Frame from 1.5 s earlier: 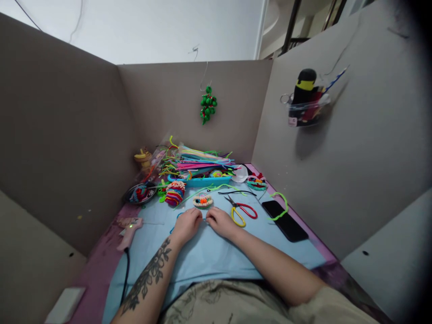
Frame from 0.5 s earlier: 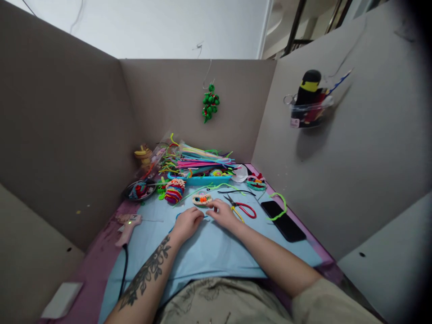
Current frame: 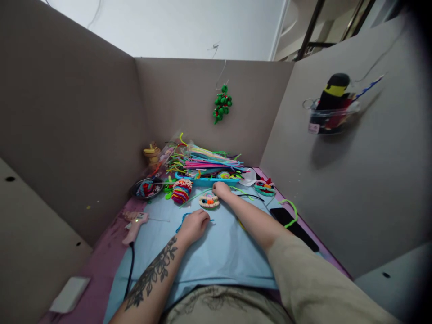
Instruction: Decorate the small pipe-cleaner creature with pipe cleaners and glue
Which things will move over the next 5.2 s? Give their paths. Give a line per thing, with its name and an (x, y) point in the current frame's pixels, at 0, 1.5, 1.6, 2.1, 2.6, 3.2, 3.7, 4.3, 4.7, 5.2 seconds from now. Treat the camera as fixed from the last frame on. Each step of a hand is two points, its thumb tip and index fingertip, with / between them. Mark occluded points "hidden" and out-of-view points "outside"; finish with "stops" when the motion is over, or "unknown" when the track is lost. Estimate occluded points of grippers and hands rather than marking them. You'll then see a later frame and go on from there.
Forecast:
black pipe cleaner: (251, 195) (251, 195) (251, 195) (251, 195) (251, 195) (243, 194) (234, 190) (212, 229) (185, 226) (185, 227)
left hand: (207, 220)/(209, 222) (204, 209)/(205, 210) (203, 209)/(205, 211) (208, 216)/(211, 218) (205, 214)/(206, 215) (197, 211)/(198, 212) (202, 203)/(201, 204) (207, 205)/(209, 204) (208, 213)/(212, 210) (209, 213)/(213, 211)
right hand: (215, 191)/(214, 192) (218, 188)/(218, 185) (216, 188)/(217, 182) (213, 215)/(211, 217) (222, 205)/(219, 203) (246, 197)/(243, 193) (229, 196)/(227, 198) (205, 217)/(204, 223) (222, 209)/(216, 206) (219, 210)/(216, 212)

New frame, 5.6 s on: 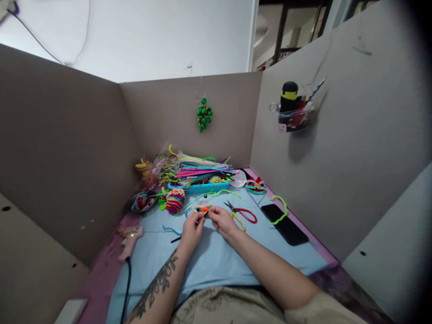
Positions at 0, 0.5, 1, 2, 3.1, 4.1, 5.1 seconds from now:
black pipe cleaner: (178, 238) (176, 238) (175, 235) (176, 235) (178, 235) (179, 243) (204, 218)

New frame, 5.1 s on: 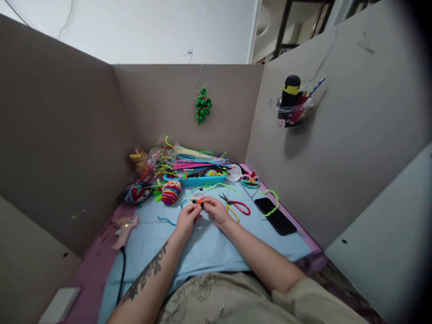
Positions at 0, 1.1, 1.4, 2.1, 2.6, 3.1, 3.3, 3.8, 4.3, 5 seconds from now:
black pipe cleaner: (200, 210) (171, 226) (171, 225) (199, 213) (174, 223) (175, 223) (196, 211) stops

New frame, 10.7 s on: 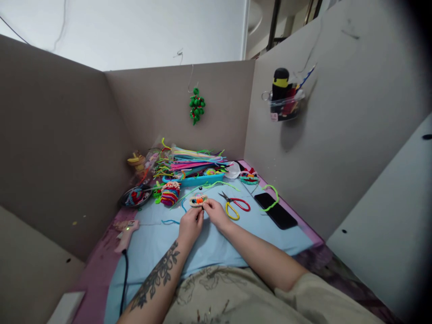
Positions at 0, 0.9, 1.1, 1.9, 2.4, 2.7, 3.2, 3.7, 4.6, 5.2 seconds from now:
black pipe cleaner: (198, 215) (190, 210) (191, 211) (181, 209) (189, 211) (189, 210) (189, 211) (187, 212) (149, 209) (149, 209)
red and yellow scissors: (232, 203) (229, 203) (231, 203) (203, 216) (205, 213) (205, 213) (205, 213) (207, 211) (232, 202) (233, 202)
left hand: (202, 212)/(206, 209) (196, 207)/(197, 206) (196, 208)/(197, 206) (186, 204)/(184, 203) (196, 207)/(195, 207) (195, 206)/(195, 207) (196, 207)/(195, 208) (195, 206)/(194, 208) (183, 193)/(184, 195) (193, 192)/(188, 198)
right hand: (204, 204)/(204, 208) (225, 203)/(227, 199) (231, 211)/(234, 203) (204, 226)/(206, 220) (203, 221)/(206, 218) (203, 219)/(205, 218) (201, 217)/(206, 220) (202, 217)/(208, 220) (235, 209)/(234, 207) (232, 212)/(231, 209)

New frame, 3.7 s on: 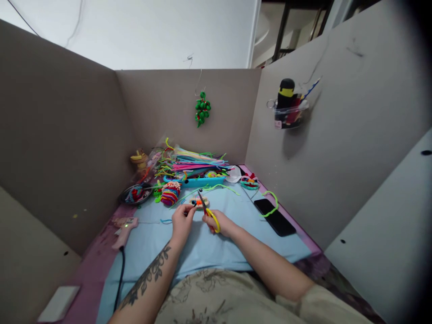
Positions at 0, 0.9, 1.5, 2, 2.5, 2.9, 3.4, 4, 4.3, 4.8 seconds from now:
black pipe cleaner: (187, 212) (150, 207) stops
red and yellow scissors: (208, 212) (232, 206) (233, 206) (239, 209) stops
small black pipe-cleaner coil: (194, 203) hidden hidden (203, 197) (208, 207) (208, 211) stops
left hand: (195, 207)/(194, 209) (184, 194)/(185, 196) (194, 193)/(189, 199) (203, 196)/(202, 201) (208, 210)/(208, 209) (207, 212)/(209, 208) (207, 212)/(209, 212) (207, 213)/(209, 212) (207, 212)/(207, 215) (207, 212)/(207, 210)
right hand: (202, 219)/(207, 222) (234, 212)/(233, 211) (232, 215)/(231, 212) (226, 213)/(223, 206) (211, 208)/(212, 210) (210, 211)/(213, 213) stops

